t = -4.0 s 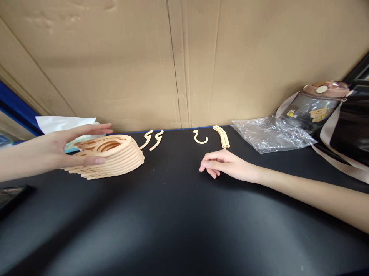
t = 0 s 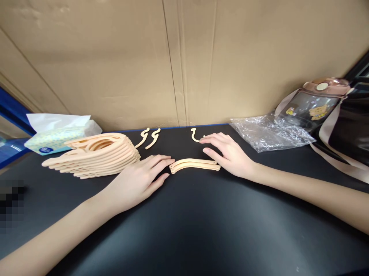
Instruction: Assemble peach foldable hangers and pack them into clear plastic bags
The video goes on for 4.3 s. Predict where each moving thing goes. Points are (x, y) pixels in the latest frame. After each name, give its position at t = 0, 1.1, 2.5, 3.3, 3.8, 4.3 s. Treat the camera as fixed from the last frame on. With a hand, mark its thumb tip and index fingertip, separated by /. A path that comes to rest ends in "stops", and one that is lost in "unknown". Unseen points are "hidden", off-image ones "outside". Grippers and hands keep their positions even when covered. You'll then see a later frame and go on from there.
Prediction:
peach hanger hook: (194, 137) (203, 139) (182, 196) stops
left hand: (167, 175)/(174, 163) (168, 175)/(174, 167) (164, 173)/(174, 163) (161, 146)/(167, 140) unknown
right hand: (204, 150)/(200, 145) (208, 143)/(209, 148) (200, 189)/(193, 188) (199, 184)/(190, 183) (201, 179)/(193, 179) (221, 154)/(211, 150)

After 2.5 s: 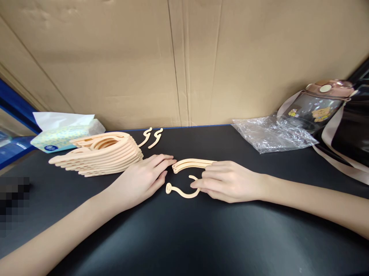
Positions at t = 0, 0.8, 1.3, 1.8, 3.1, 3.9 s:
pair of peach notched hanger end pieces: (152, 138) (152, 138) hidden hidden (216, 191) (214, 192)
left hand: (167, 172)/(176, 162) (164, 145)/(170, 140) unknown
right hand: (203, 188)/(196, 188) (202, 184)/(193, 183) (204, 179)/(196, 178) (224, 154)/(214, 150) (219, 168)/(213, 167) (218, 200)/(209, 195)

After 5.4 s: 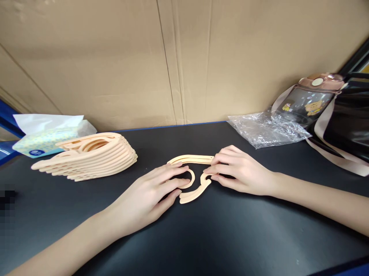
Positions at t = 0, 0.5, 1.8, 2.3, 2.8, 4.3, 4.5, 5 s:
peach hanger hook: (191, 182) (186, 190) (190, 181) (189, 181) (182, 191) (181, 180) (183, 179) (189, 173)
left hand: (177, 190)/(191, 185) (174, 189)/(183, 190) (183, 205)/(199, 199) (182, 205)/(199, 199) (171, 187)/(177, 187) (173, 187)/(173, 192) (176, 187)/(176, 191) (180, 187)/(186, 187)
right hand: (213, 176)/(205, 175) (215, 175)/(206, 174) (213, 179)/(212, 181) (214, 179)/(209, 180) (215, 177)/(210, 178) (213, 195)/(197, 186) (211, 210)/(190, 200) (217, 209)/(190, 184)

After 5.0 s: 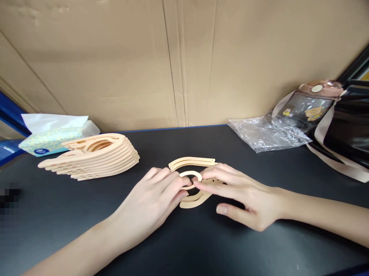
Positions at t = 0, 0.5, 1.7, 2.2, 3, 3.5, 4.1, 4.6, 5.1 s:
peach hanger hook: (191, 174) (196, 172) (218, 156) (217, 157) (216, 152) stops
peach curved hanger arm: (192, 163) (192, 163) (192, 163) (190, 168) (191, 171) (185, 160) (173, 155) (162, 169) (183, 181)
left hand: (182, 188)/(188, 189) (180, 186)/(184, 183) (171, 174)/(173, 171) (174, 175)/(173, 172) (172, 173)/(169, 176) (165, 161)/(161, 160) (153, 150)/(152, 153) (164, 154)/(166, 164) (184, 189)/(185, 178)
right hand: (218, 211)/(193, 185) (217, 184)/(197, 164) (222, 153)/(209, 156) (217, 158)/(214, 160) (218, 159)/(217, 157) (219, 158)/(216, 156) (218, 160)/(216, 157) (218, 161)/(216, 158) (217, 162)/(212, 157)

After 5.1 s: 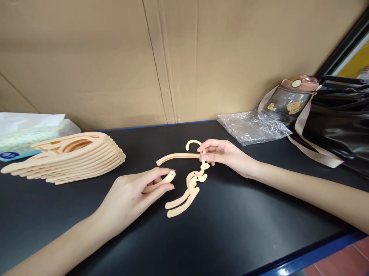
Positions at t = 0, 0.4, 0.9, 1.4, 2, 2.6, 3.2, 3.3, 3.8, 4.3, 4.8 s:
peach curved hanger arm: (166, 179) (159, 183) (175, 182) (184, 179) (185, 179) (187, 179) (189, 182) (189, 182) (189, 180) stops
left hand: (169, 186)/(171, 175) (164, 185)/(169, 183) (173, 188)/(178, 192) (182, 186)/(188, 182) (184, 185)/(190, 177) (186, 185)/(193, 179) (187, 186)/(194, 179) (186, 186)/(194, 180) (185, 184)/(191, 178) (186, 184)/(188, 177) (185, 183)/(185, 179)
right hand: (201, 157)/(198, 153) (200, 159)/(199, 156) (201, 166)/(197, 158) (201, 165)/(197, 160) (201, 167)/(195, 162) (200, 169)/(195, 165) (199, 173)/(197, 174) (199, 174)/(196, 175) (196, 171)/(196, 173) stops

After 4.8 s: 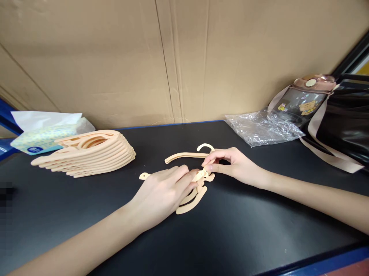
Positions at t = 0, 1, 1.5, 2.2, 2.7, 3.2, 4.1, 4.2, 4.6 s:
peach hanger hook: (210, 151) (185, 138) (174, 139) (176, 146) (175, 148) (181, 152) (184, 155) stops
peach curved hanger arm: (197, 176) (174, 165) (155, 175) (153, 183) (152, 183) (155, 186) (158, 191) stops
peach curved hanger arm: (186, 155) (186, 155) (197, 161) (198, 163) (197, 167) (196, 170) (197, 178) stops
left hand: (194, 181)/(194, 177) (182, 164)/(182, 159) (176, 155)/(174, 160) (176, 162)/(179, 163) (177, 159)/(180, 166) (182, 163)/(187, 167) (186, 173)/(187, 180) (186, 172)/(188, 179) (184, 171)/(189, 174)
right hand: (205, 168)/(204, 169) (210, 163)/(197, 161) (216, 153)/(212, 157) (211, 152)/(216, 166) (202, 169)/(206, 171) (202, 171)/(204, 170) (202, 178)/(208, 176) stops

